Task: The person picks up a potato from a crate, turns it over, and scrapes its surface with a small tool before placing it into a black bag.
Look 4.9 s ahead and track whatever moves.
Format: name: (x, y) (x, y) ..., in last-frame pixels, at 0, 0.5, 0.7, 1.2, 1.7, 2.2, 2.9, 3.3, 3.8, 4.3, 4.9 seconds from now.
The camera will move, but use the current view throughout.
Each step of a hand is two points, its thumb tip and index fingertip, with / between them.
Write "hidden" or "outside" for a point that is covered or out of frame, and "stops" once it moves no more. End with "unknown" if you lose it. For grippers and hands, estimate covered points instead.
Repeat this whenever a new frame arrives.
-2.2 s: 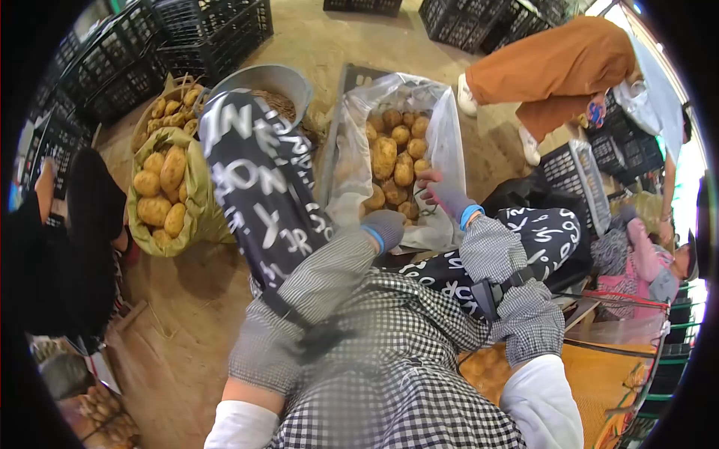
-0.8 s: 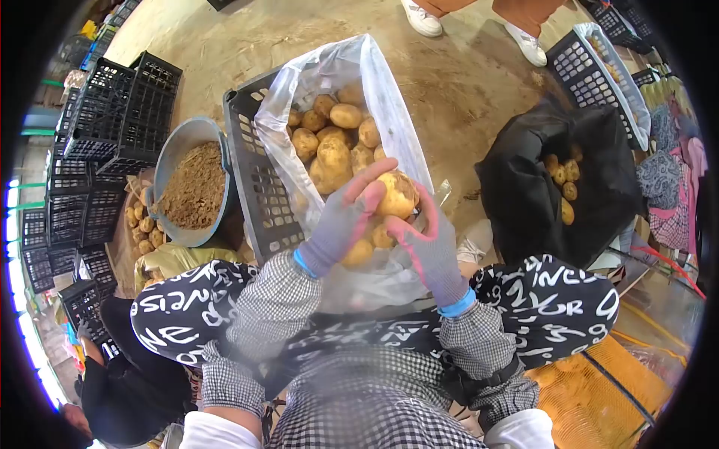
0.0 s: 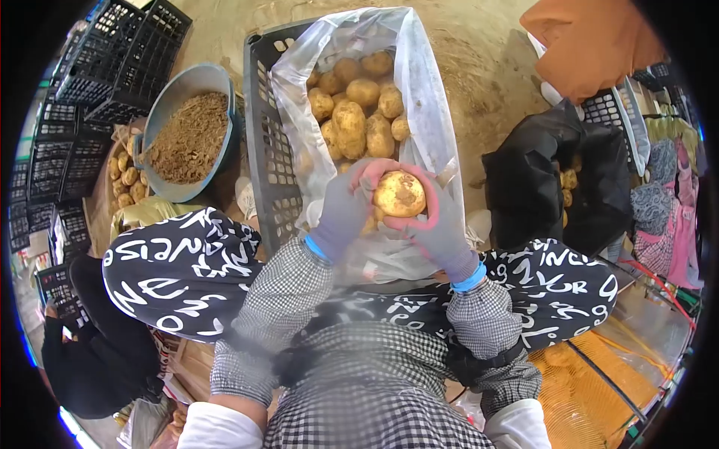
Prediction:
round yellow potato: (400, 195) (394, 194) (390, 188) (398, 189) (394, 188) (396, 191) (401, 184) (385, 196) (397, 185) (402, 186) (406, 197)
small knife with green cord: (446, 177) (440, 175) (441, 187) (447, 172) (449, 173) (458, 190) (464, 186) (443, 181) (449, 168) (455, 170) (453, 180)
left hand: (390, 180)/(396, 157) (384, 174)/(380, 157) (395, 183)/(392, 158) (371, 162)/(389, 162) (395, 196)/(387, 155) (390, 199)/(386, 154) (402, 206)/(395, 159) (365, 188)/(378, 162) (372, 174)/(391, 165) (389, 186)/(398, 156) (395, 187)/(399, 178)
right hand: (390, 219)/(401, 169) (385, 218)/(399, 163) (388, 215)/(404, 161) (396, 214)/(404, 160) (388, 215)/(404, 158) (394, 212)/(405, 169) (384, 219)/(405, 169) (379, 220)/(396, 167) (385, 216)/(405, 159) (388, 213)/(410, 156) (432, 188)/(416, 178)

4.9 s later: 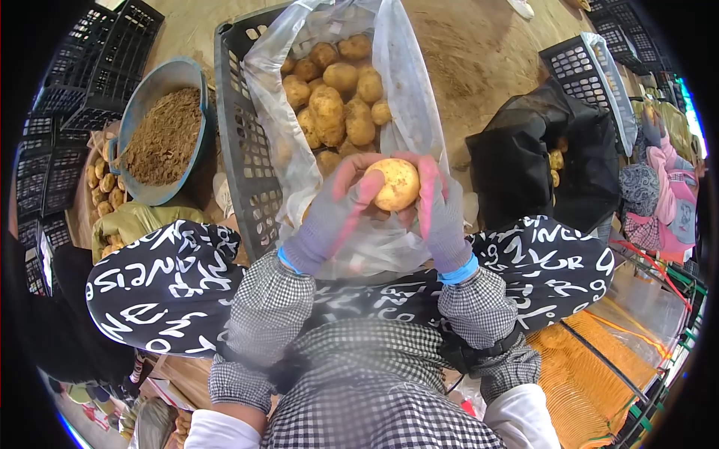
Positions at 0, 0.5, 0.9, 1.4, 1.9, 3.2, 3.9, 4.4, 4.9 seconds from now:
round yellow potato: (392, 184) (403, 170) (410, 172) (417, 176) (507, 146) hidden hidden hidden hidden
large oval potato: hidden hidden hidden hidden (349, 203) (340, 170) (367, 170) (353, 187) (312, 226)
small knife with green cord: (443, 164) (448, 160) (453, 158) (459, 153) (475, 175) (468, 180) hidden hidden hidden
left hand: (381, 174)/(383, 164) (394, 209)/(383, 146) (400, 206)/(396, 149) (405, 210)/(402, 151) (330, 129)/(320, 100) (345, 190)/(333, 138) (369, 174)/(360, 127) (357, 159)/(357, 150) (313, 142)/(319, 141)
right hand: (421, 173)/(402, 163) (420, 189)/(396, 145) (422, 204)/(413, 139) (425, 195)/(421, 140) (534, 148)/(505, 133) (478, 154)/(463, 129) (392, 198)/(391, 138) (380, 202)/(394, 150) (314, 229)/(285, 190)

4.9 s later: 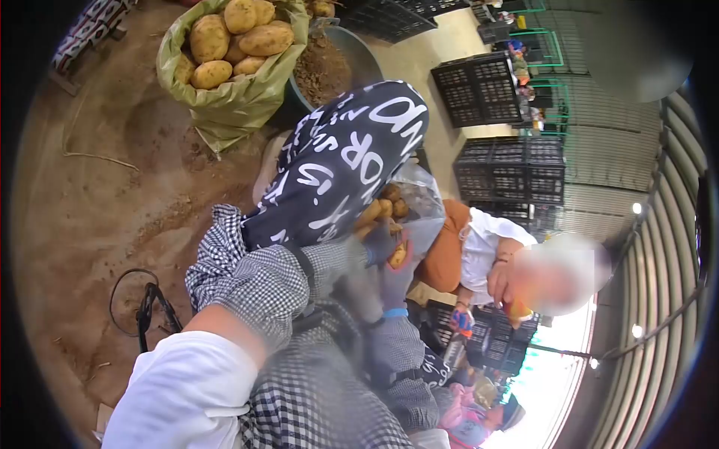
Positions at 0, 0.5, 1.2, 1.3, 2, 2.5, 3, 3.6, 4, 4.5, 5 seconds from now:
large oval potato: (398, 255) (396, 252) (416, 267) (417, 269) (427, 272) (429, 267) (424, 269) (433, 268) (440, 272) (443, 276) (430, 278)
left hand: (405, 231)/(391, 229) (398, 224)/(390, 227) (414, 251)/(407, 245) (408, 254)/(406, 244) (415, 257)/(409, 247) (412, 276)/(409, 245) (406, 279)/(407, 252) (412, 281)/(418, 248) (428, 268)/(424, 250) (436, 258)/(421, 251) (422, 260)/(413, 255)
right hand: (384, 254)/(408, 235) (379, 256)/(403, 230) (398, 267)/(414, 257) (400, 269)/(413, 258) (409, 280)/(405, 273) (412, 278)/(413, 269) (419, 276)/(412, 269) (428, 286)/(420, 270) (427, 289)/(423, 273) (424, 287)/(424, 277) (405, 282)/(405, 268)

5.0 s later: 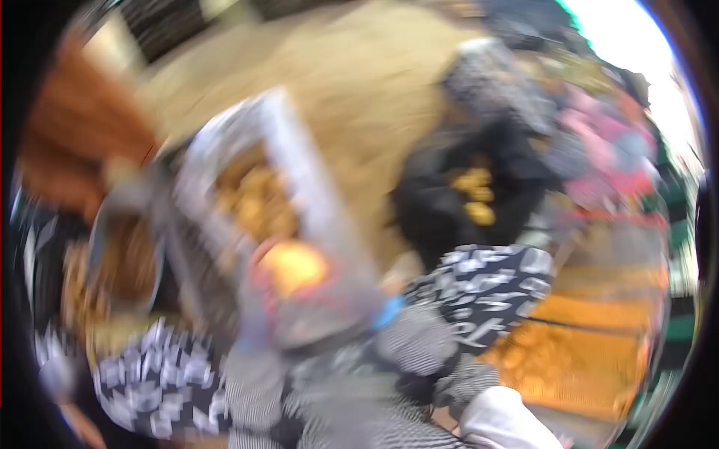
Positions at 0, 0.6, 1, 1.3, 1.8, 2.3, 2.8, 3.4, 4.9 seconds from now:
long speckled potato: hidden hidden (316, 276) (316, 276) (316, 276) (316, 276) (316, 276) (316, 276) (317, 237)
translucent white plastic liner bag: (275, 208) (275, 208) (275, 208) (275, 225) (259, 238) (264, 246) (252, 249) (262, 240) (261, 230)
left hand: (264, 266)/(274, 241) (277, 251)/(285, 234) (291, 265)/(287, 237) (225, 273)/(227, 266) (165, 307)/(167, 302) (279, 359)/(294, 323) (224, 392)/(229, 378) (190, 336)/(197, 337) (288, 238)/(308, 235)
right hand: (302, 291)/(294, 256) (654, 207)/(650, 187) (339, 246)/(323, 230) (327, 313)/(309, 296) (329, 328)/(316, 325) (328, 339)/(314, 336) (330, 348)/(319, 331) (333, 339)/(325, 321) (330, 240)/(328, 222)

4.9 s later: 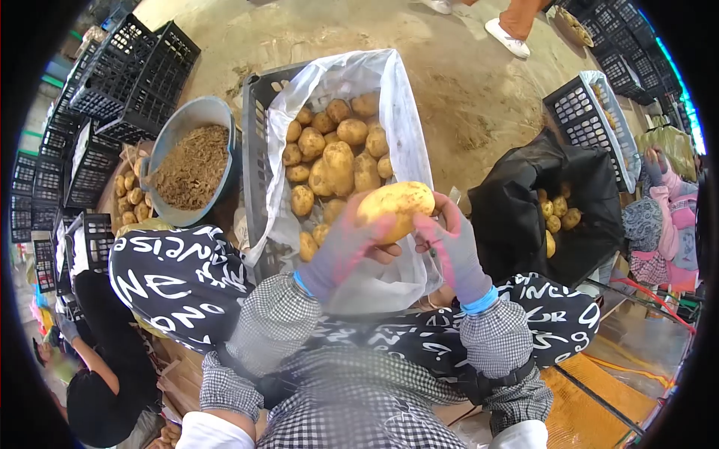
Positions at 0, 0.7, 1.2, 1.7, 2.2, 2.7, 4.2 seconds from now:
long speckled potato: (395, 209) (409, 221) (409, 211) (389, 206) (396, 208) (401, 211) (392, 206)
small knife with green cord: (452, 199) (436, 191) (439, 185) (455, 180) (384, 206) (372, 212) (425, 194)
left hand: (379, 201)/(395, 204) (374, 204)/(377, 196) (374, 203)/(374, 178) (389, 234)/(371, 180) (392, 237)/(370, 182) (387, 241)/(375, 184) (378, 222)/(365, 177)
right hand: (417, 218)/(418, 199) (416, 207)/(407, 194) (406, 216)/(411, 184) (446, 195)/(463, 160) (397, 221)/(395, 197) (387, 223)/(382, 199) (430, 204)/(430, 176)

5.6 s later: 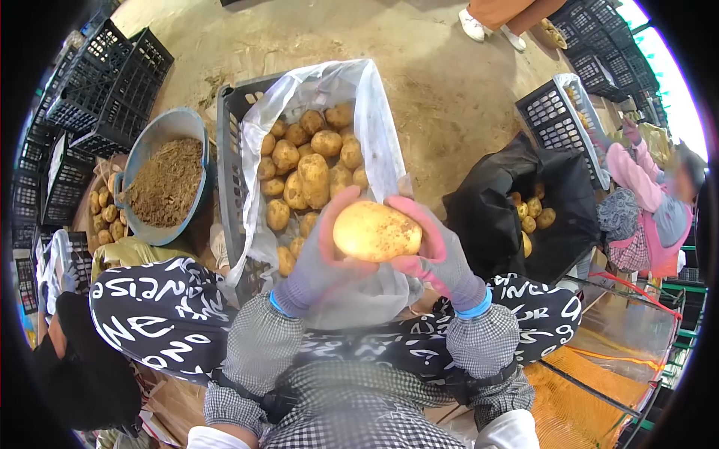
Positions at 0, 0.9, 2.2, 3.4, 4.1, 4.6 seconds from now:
small rounded potato: (326, 143) (326, 143) (326, 143) (326, 143) (334, 137) (379, 142)
small knife with green cord: (406, 189) (421, 205) (396, 221) (399, 210) (523, 237) (447, 185)
left hand: (376, 269)/(357, 192) (371, 262)/(349, 197) (369, 260)/(344, 200) (362, 252)/(371, 206) (334, 148)/(331, 126) (392, 158)/(376, 132)
right hand: (396, 263)/(397, 201) (432, 225)/(427, 194) (408, 241)/(399, 212) (381, 263)/(388, 214) (531, 229)/(532, 223) (442, 202)/(438, 185)

